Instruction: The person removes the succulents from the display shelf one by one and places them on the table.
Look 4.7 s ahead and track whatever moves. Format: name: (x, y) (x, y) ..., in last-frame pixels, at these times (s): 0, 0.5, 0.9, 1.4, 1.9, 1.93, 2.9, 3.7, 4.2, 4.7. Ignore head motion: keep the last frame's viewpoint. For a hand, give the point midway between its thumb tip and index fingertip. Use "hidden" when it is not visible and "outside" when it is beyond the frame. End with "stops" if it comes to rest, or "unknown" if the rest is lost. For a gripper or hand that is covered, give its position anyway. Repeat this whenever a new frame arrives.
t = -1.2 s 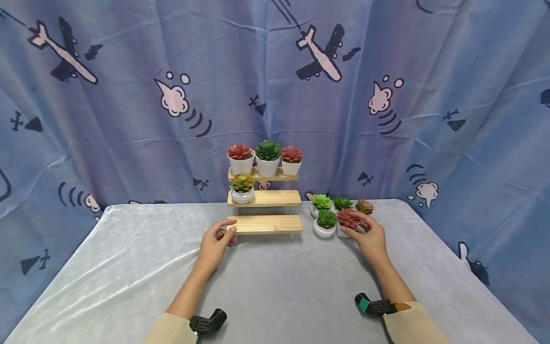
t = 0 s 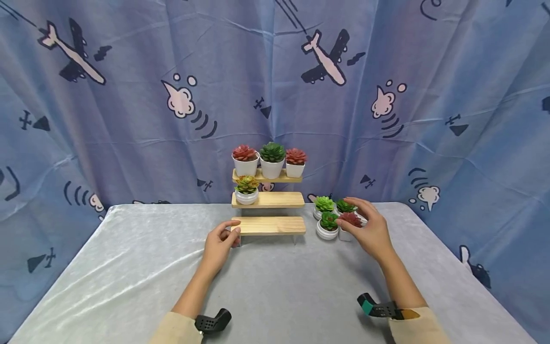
yellow-green succulent in ribbed white pot: (247, 190) (247, 190) (247, 190) (247, 190) (246, 190) (246, 191) (285, 188) (344, 203) (365, 203) (375, 209)
right hand: (348, 210) (314, 191) (281, 181) (261, 183) (250, 187) (250, 187) (291, 187) (352, 202) (373, 201) (384, 208)

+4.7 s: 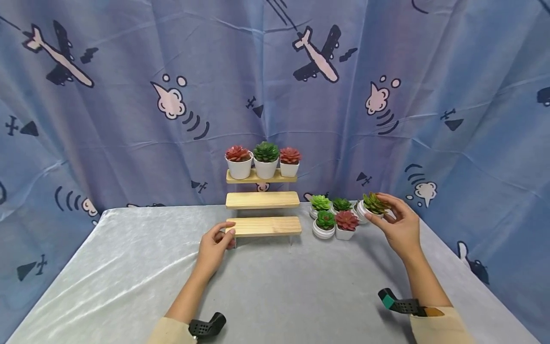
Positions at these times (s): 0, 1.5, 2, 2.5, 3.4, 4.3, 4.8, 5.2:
yellow-green succulent in ribbed white pot: (371, 207) (369, 227) (367, 226) (364, 231) stops
red succulent in square white pot: (290, 162) (290, 162) (290, 162) (290, 162) (289, 162) (296, 164) (316, 177) (334, 195)
right hand: (380, 205) (375, 223) (375, 220) (354, 193) (297, 158) (304, 160) (325, 173) (344, 193)

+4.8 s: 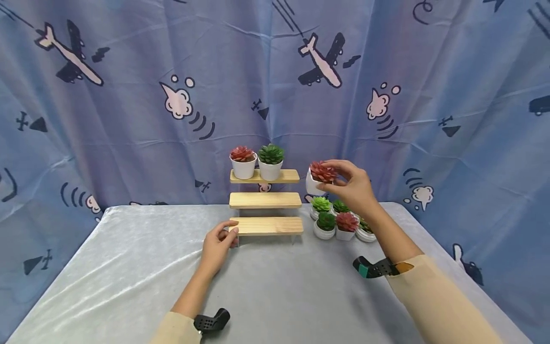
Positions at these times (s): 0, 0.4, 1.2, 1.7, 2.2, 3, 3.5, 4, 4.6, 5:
red succulent in square white pot: (320, 178) (337, 195) (337, 221) (334, 234) (330, 242) stops
right hand: (329, 174) (347, 194) (347, 219) (342, 232) (339, 238) (337, 236) (331, 210) (305, 176) (286, 156) (278, 154)

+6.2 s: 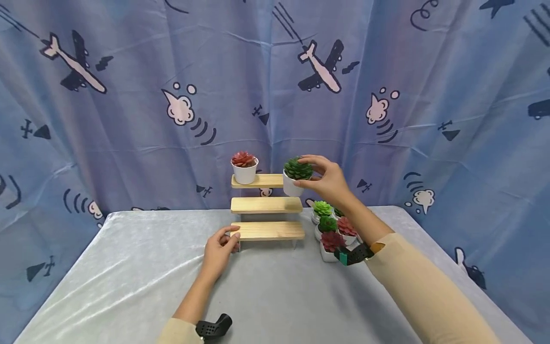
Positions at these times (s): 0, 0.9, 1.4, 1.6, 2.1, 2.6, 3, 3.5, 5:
dark green succulent in round white pot: (296, 177) (356, 202) (375, 220) (376, 222) (375, 229) (363, 242) (359, 246) (359, 246) hidden
right hand: (306, 171) (369, 202) (390, 221) (391, 222) (386, 229) (373, 240) (369, 243) (369, 242) (264, 165)

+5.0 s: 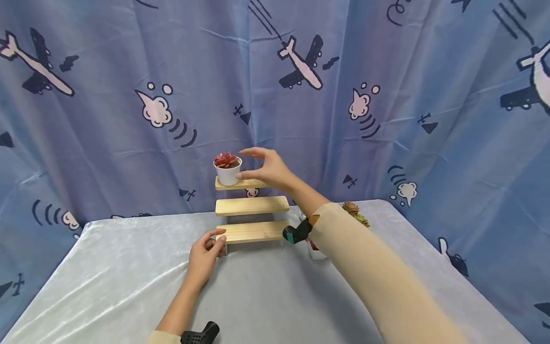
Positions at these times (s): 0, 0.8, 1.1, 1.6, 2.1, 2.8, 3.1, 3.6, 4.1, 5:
red succulent in round white pot: (227, 168) (226, 169) (228, 169) (253, 164) (298, 170) (363, 186) (380, 203) (385, 214) (380, 232) (372, 244)
right hand: (247, 165) (227, 167) (230, 166) (256, 160) (304, 164) (375, 186) (391, 204) (393, 214) (387, 228) (378, 241)

